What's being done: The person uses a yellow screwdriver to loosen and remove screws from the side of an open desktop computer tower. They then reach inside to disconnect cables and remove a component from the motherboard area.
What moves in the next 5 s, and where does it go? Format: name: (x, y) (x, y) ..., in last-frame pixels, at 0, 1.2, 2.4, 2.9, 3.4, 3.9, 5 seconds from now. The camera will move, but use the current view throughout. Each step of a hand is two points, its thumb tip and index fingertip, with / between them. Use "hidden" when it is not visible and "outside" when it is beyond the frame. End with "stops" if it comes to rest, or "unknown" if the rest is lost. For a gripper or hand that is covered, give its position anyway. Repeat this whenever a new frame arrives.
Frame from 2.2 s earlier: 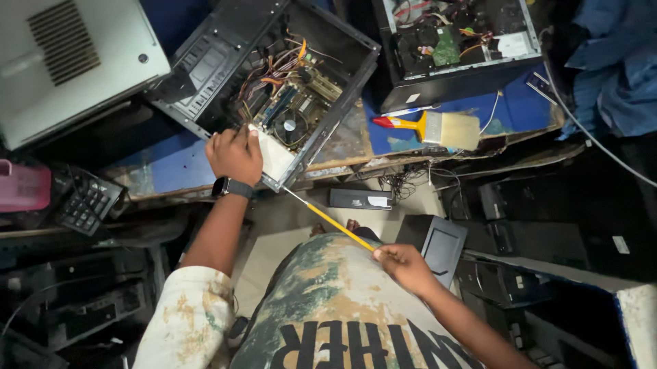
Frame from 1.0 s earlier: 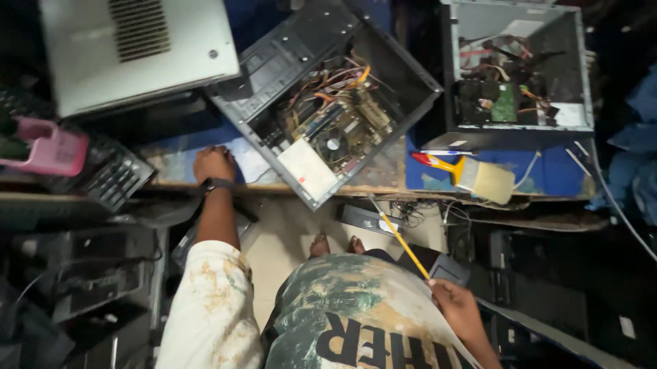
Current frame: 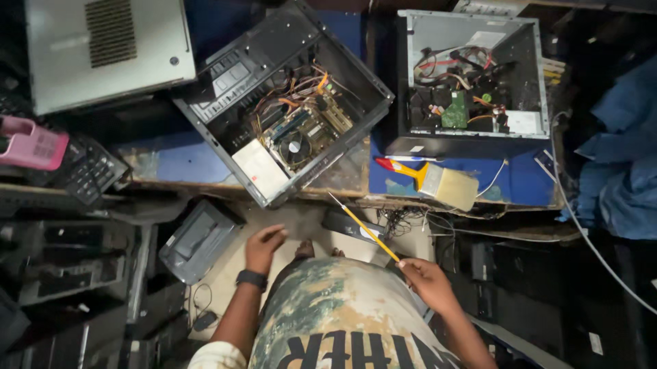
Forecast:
long yellow screwdriver: (372, 235) (378, 268) (369, 269) (367, 270) (360, 263) (344, 241) (343, 242)
small metal screw: hidden (327, 221) (322, 228) (321, 229) (318, 223) (313, 205) hidden
left hand: (281, 233)/(281, 227) (321, 225)/(323, 215) (313, 230)/(316, 221) (312, 232)/(316, 226) (311, 225)/(313, 219) (309, 200)/(307, 194) (306, 197)/(306, 193)
right hand: (402, 265)/(397, 267) (418, 303)/(407, 306) (406, 304)/(401, 306) (403, 303)/(400, 310) (392, 296)/(389, 301) (365, 268)/(364, 275) (364, 256)/(358, 268)

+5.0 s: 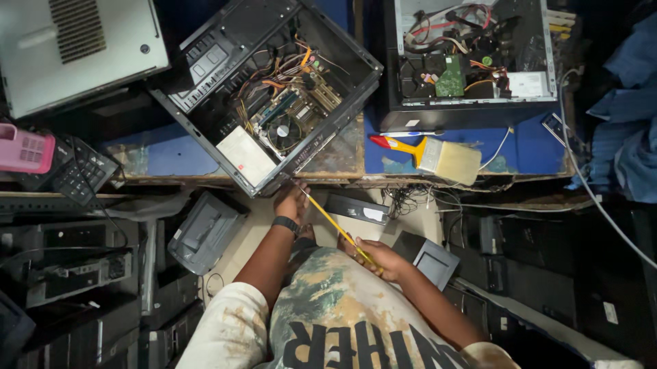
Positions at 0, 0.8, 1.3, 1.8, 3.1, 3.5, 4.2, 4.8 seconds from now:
left hand: (297, 184)/(297, 180) (312, 190)/(313, 188) (318, 195)/(318, 193) (320, 198)/(318, 192) (324, 204)/(318, 196) (323, 203)/(317, 198) (325, 207)/(320, 200) (331, 212)/(324, 206)
right hand: (358, 239)/(353, 251) (369, 243)/(366, 250) (369, 239)/(370, 250) (370, 237)/(370, 245) (363, 250)/(365, 248) (363, 246)/(358, 259) (357, 256)/(359, 256) (355, 257)/(362, 258)

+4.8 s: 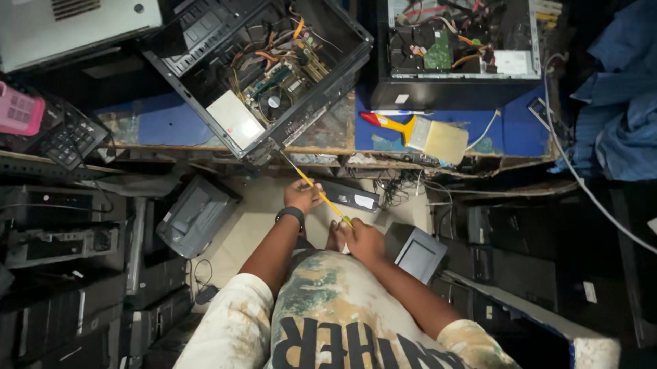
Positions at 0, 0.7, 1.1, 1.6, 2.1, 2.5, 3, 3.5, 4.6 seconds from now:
right hand: (344, 226)/(351, 229) (338, 229)/(343, 233) (343, 218)/(340, 235) (340, 220)/(335, 236) (343, 219)/(340, 235) (340, 225)/(346, 234) (333, 229)/(337, 227) (341, 219)/(337, 233) (345, 219)/(337, 236)

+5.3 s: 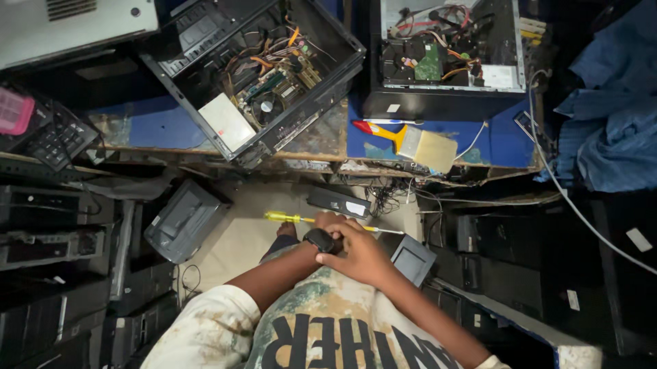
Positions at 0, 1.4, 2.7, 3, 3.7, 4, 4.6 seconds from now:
long yellow screwdriver: (326, 222) (336, 213) (299, 223) (297, 222) (319, 222) (355, 230) (355, 228)
left hand: (354, 233)/(354, 223) (335, 222)/(343, 205) (290, 206)/(291, 204) (288, 204)/(289, 203) (231, 175)/(234, 174) (168, 121)/(163, 116) (166, 119)/(166, 117)
right hand: (318, 260)/(327, 232) (329, 235)/(325, 221) (316, 254)/(322, 247) (313, 252)/(318, 244) (337, 256)/(341, 264) (364, 270)/(359, 281) (364, 272)/(360, 282)

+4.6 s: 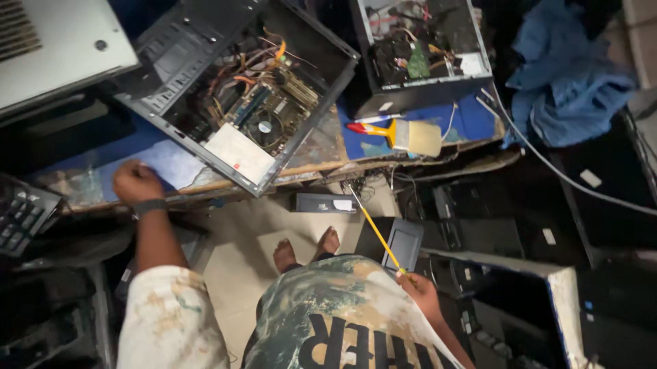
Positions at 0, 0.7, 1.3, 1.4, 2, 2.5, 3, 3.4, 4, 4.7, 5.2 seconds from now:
long yellow screwdriver: (379, 236) (320, 228) (308, 245) (310, 246) (322, 252) (319, 247) (308, 245) (306, 244) (311, 245) stops
small metal screw: hidden (209, 210) (216, 225) (219, 225) (251, 225) (273, 210) (260, 207) (259, 207) hidden hidden hidden
left hand: (144, 165)/(143, 162) (196, 216)/(192, 207) (209, 230)/(199, 220) (213, 231)/(203, 219) (248, 231)/(244, 219) (270, 211)/(273, 208) (262, 209)/(260, 204) (258, 210)/(258, 205) (278, 222)/(278, 220) (284, 222)/(282, 220) (288, 226)/(285, 219)
right hand: (400, 276)/(398, 286) (357, 261)/(361, 268) (353, 277)/(356, 280) (354, 277)/(358, 282) (363, 275)/(366, 287) (351, 272)/(354, 285) (336, 268)/(344, 281) (335, 266)/(341, 282) (346, 262)/(344, 279) (343, 267)/(345, 272) (348, 260)/(344, 265)

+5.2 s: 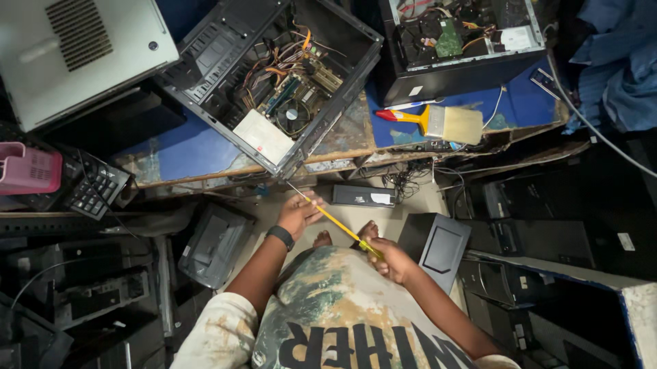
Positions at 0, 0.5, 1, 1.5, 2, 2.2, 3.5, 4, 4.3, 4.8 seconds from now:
long yellow screwdriver: (337, 222) (336, 223) (336, 223) (334, 222) (334, 222) (333, 222) (359, 230) (354, 193) (363, 162) (323, 94)
left hand: (314, 203)/(312, 196) (316, 208)/(313, 195) (319, 209)/(316, 198) (318, 208)/(314, 195) (319, 210)/(314, 195) (320, 209)/(313, 197) (350, 227)/(351, 224) (348, 185)/(350, 178) (325, 155)/(312, 111) (251, 143)/(259, 89)
right hand: (371, 240)/(367, 245) (366, 239)/(366, 248) (368, 241)/(361, 251) (369, 247)/(362, 255) (367, 246)/(359, 256) (361, 254)/(366, 250) (386, 259)/(389, 248) (368, 219)/(364, 206) (357, 176)/(366, 186) (331, 119)/(343, 127)

